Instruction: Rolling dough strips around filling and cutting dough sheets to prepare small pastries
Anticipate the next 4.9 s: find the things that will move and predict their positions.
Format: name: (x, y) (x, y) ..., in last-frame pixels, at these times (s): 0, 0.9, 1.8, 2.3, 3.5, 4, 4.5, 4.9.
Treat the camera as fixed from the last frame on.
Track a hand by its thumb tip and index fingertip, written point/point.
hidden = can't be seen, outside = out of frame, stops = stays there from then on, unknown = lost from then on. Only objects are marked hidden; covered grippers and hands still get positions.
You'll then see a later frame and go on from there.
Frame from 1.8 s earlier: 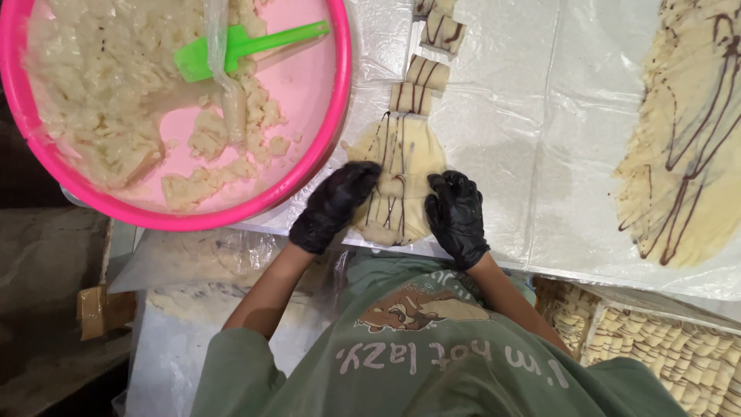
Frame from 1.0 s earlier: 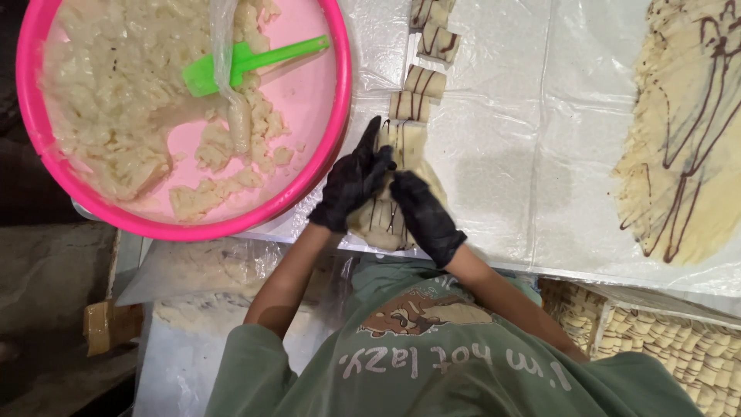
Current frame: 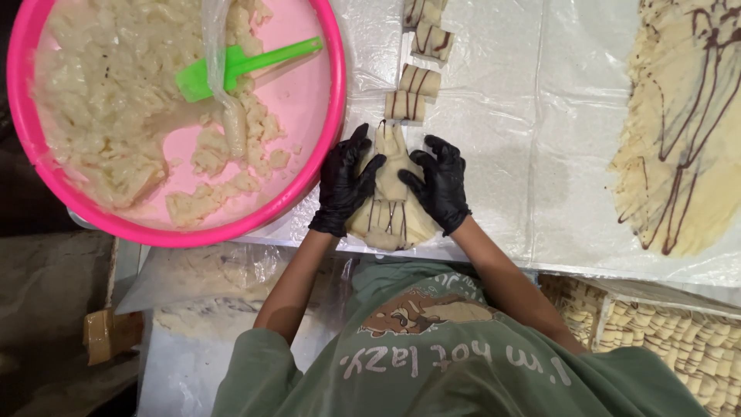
chocolate-striped dough wrapper with filling: (391, 166) (392, 165) (396, 156) (409, 157) (401, 153) (396, 153) (391, 156) (390, 151)
left hand: (386, 161)/(373, 143) (379, 176)/(378, 154) (392, 163)/(387, 137) (402, 141)/(407, 118) (366, 130)/(381, 119) (390, 142)/(381, 127) (387, 205)/(380, 170) (375, 173)/(367, 144)
right hand: (403, 173)/(414, 159) (407, 183)/(411, 167) (383, 190)/(384, 182) (382, 193)/(386, 186) (377, 193)/(384, 178) (377, 200)/(379, 184) (393, 187)/(390, 166) (405, 165)/(407, 149)

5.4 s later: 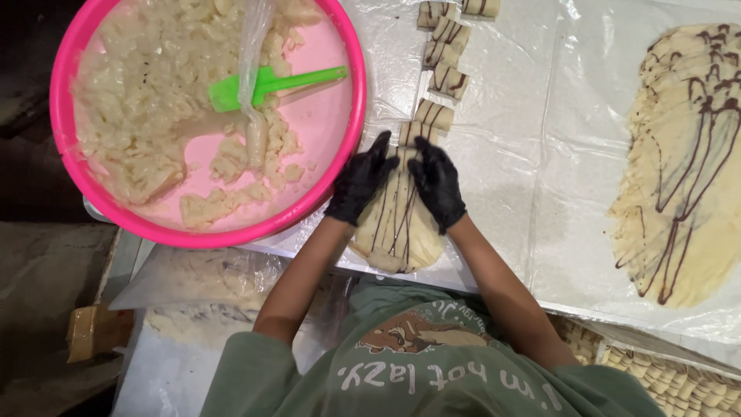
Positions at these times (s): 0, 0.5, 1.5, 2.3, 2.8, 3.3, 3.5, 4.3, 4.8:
chocolate-striped dough wrapper with filling: (397, 225) (397, 225) (378, 211) (388, 212) (388, 223) (394, 222) (385, 219) (389, 216) (397, 209)
left hand: (398, 163)/(386, 129) (409, 175)/(401, 141) (376, 239)/(375, 214) (386, 244)/(379, 214) (364, 235)/(366, 217) (366, 235)/(368, 232) (366, 234)/(369, 225) (401, 251)/(404, 242) (399, 255)/(403, 241)
right hand: (410, 161)/(415, 139) (423, 167)/(415, 157) (378, 268)/(373, 243) (383, 252)/(406, 222) (430, 255)/(429, 234) (433, 243)/(432, 232) (407, 240)/(403, 224) (419, 232)/(418, 223) (395, 209)/(402, 209)

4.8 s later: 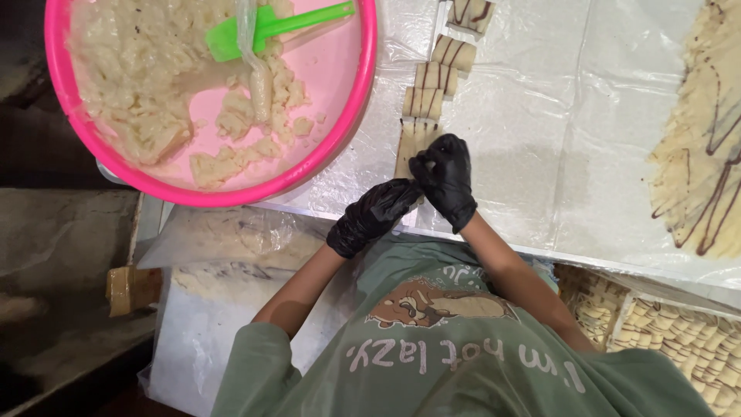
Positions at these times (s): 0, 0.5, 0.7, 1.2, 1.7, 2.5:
chocolate-striped dough wrapper with filling: (413, 148) (414, 149) (414, 151) (418, 145) (420, 146) (422, 129)
left hand: (416, 210)/(419, 195) (418, 218)/(419, 199) (404, 211)/(408, 192) (405, 179)/(405, 156) (410, 171)/(403, 144) (420, 134)/(417, 106)
right hand: (411, 161)/(419, 161) (412, 160)/(425, 162) (418, 163)/(424, 148) (413, 181)/(416, 164) (417, 173)/(422, 150) (444, 135)/(445, 115)

